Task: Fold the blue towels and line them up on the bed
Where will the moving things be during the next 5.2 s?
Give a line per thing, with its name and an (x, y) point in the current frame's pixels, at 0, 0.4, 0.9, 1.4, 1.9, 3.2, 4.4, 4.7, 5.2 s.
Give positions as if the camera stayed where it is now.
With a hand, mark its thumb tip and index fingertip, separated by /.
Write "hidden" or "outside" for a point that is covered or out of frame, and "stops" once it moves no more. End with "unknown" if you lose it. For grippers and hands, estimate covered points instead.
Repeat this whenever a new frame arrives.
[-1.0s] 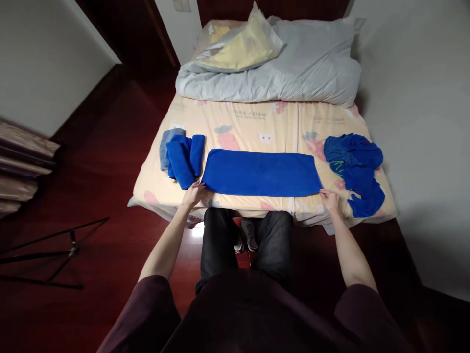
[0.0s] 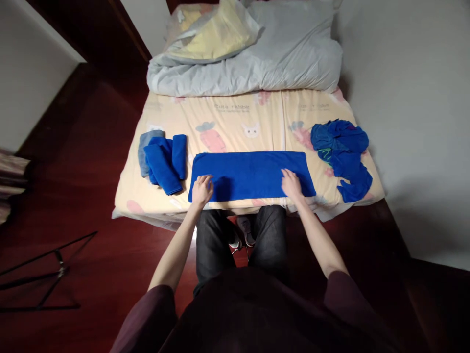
left hand: (211, 183)/(214, 177) (222, 183)/(222, 175) (222, 183)/(222, 175) (222, 184)/(222, 175) (209, 182)/(205, 174) (210, 160)/(205, 152) stops
right hand: (284, 180)/(280, 171) (226, 184)/(223, 176) (256, 177)/(258, 167) (299, 176)/(305, 169) (300, 176)/(303, 168) (299, 176)/(302, 168) (247, 162)/(247, 154) (282, 158)/(285, 151) (292, 155)/(297, 149)

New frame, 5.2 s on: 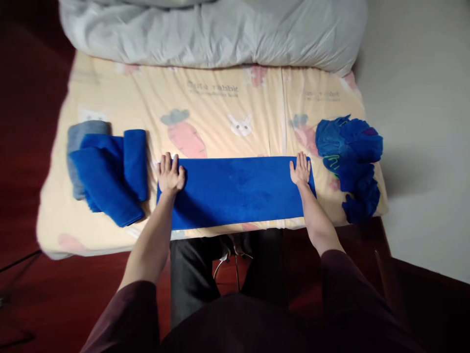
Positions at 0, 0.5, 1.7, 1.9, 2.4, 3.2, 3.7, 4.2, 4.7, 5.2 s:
blue towel: (236, 191) (236, 191) (236, 191) (236, 191) (236, 191) (236, 191) (237, 190) (237, 189) (243, 194) (270, 214)
left hand: (182, 165)/(175, 154) (177, 218)/(169, 203) (203, 267)/(182, 256) (203, 267)/(181, 256) (201, 263)/(180, 252) (220, 213)/(224, 204) (244, 167)/(248, 160) (246, 161)/(245, 152) (246, 151)/(247, 143) (248, 114)/(241, 110)
right hand: (292, 162)/(298, 153) (305, 200)/(307, 188) (261, 267)/(267, 248) (258, 266)/(259, 252) (239, 236)/(240, 236) (242, 219)/(241, 221) (243, 221)/(241, 219) (244, 221)/(240, 216) (255, 230)/(252, 231) (355, 249)/(332, 233)

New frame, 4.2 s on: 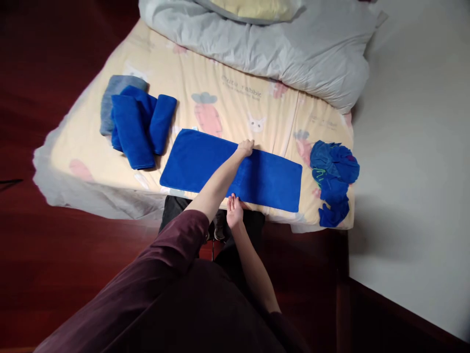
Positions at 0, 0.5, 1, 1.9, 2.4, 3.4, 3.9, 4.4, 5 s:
blue towel: (239, 173) (244, 176) (268, 184) (293, 229) (250, 264) (236, 172) (236, 173) (236, 177) (235, 179)
left hand: (252, 152)/(253, 145) (257, 142)/(259, 137) (276, 105)/(273, 102) (244, 146)/(221, 106) (163, 215)/(164, 180) (202, 186)/(200, 180) (200, 189)/(198, 184) (204, 198)/(196, 193) (209, 181)/(201, 179)
right hand: (237, 200)/(235, 195) (245, 207)/(243, 207) (318, 213)/(306, 208) (399, 239)/(389, 214) (347, 256)/(344, 230) (254, 204)/(262, 199) (253, 204)/(263, 205) (254, 208)/(263, 209) (254, 196)/(265, 199)

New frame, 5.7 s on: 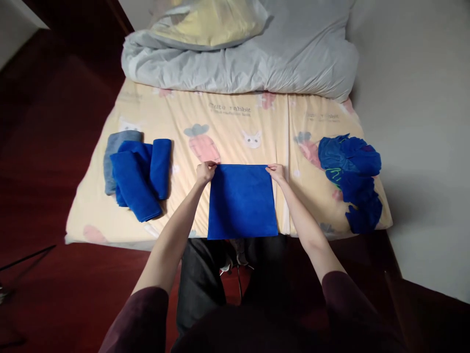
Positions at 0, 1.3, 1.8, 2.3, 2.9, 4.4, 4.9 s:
left hand: (215, 166)/(216, 164) (232, 171)/(230, 160) (232, 187)/(229, 175) (232, 218)/(228, 202) (207, 246)/(204, 229) (206, 236)/(206, 230) (207, 237)/(208, 233)
right hand: (264, 169)/(267, 168) (251, 173)/(253, 162) (256, 189)/(258, 176) (254, 212)/(258, 198) (275, 243)/(276, 229) (273, 237)/(271, 232) (271, 237)/(269, 234)

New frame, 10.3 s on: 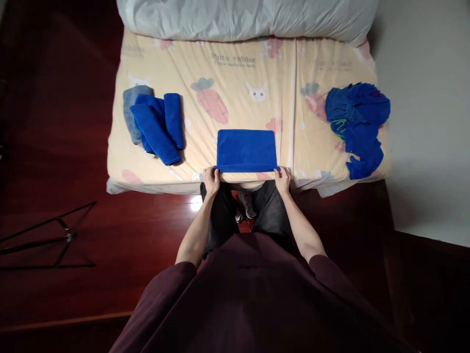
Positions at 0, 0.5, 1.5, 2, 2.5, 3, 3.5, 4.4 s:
blue towel: (246, 151) (246, 155) (246, 156) (246, 155) (246, 155) (246, 154) (246, 155) (247, 162)

